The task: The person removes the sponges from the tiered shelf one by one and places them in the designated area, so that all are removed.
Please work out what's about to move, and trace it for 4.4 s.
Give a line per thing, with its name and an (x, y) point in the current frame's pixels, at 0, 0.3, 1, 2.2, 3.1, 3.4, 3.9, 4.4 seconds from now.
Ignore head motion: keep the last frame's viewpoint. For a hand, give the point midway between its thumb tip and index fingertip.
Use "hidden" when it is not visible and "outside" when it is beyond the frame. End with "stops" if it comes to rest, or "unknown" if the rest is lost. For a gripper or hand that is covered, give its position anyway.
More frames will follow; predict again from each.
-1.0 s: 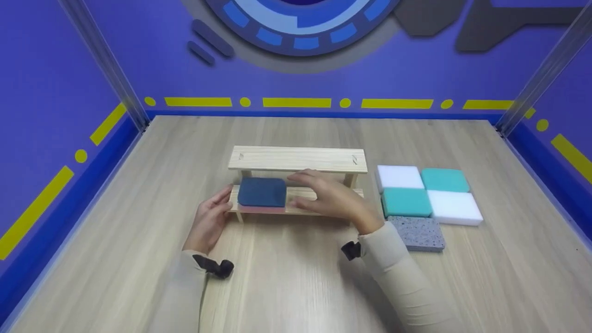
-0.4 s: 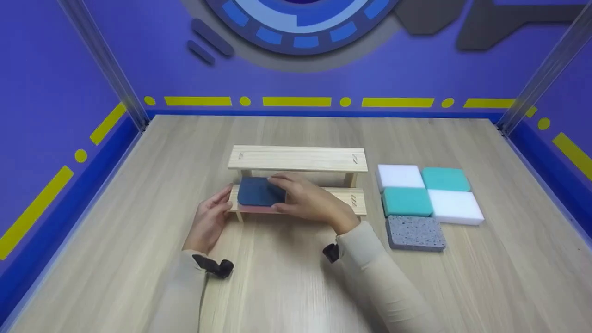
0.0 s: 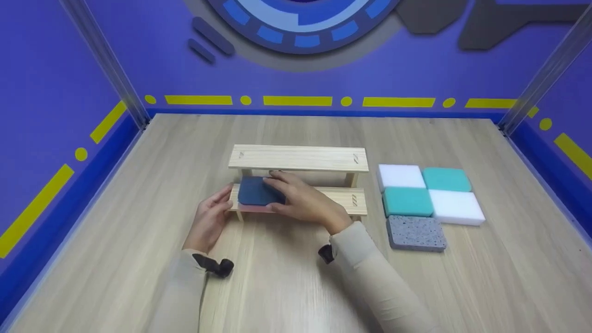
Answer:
dark blue and pink sponge: (262, 193) (263, 193) (269, 199) (292, 205) (328, 203) (340, 203) (364, 201) (388, 202)
right hand: (270, 196) (270, 197) (277, 204) (301, 209) (336, 208) (348, 208) (373, 206) (395, 207)

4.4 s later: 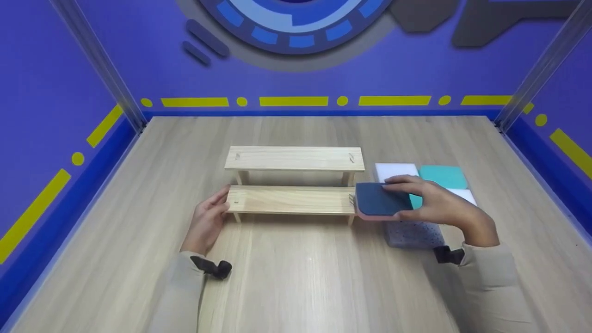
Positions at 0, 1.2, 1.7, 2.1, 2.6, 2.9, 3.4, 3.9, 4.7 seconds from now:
dark blue and pink sponge: (384, 201) (429, 209) (446, 217) (459, 221) (470, 224) (477, 230) (473, 233) (469, 233) (468, 234)
right hand: (391, 206) (435, 213) (453, 219) (466, 224) (476, 226) (480, 233) (475, 235) (473, 236) (471, 232)

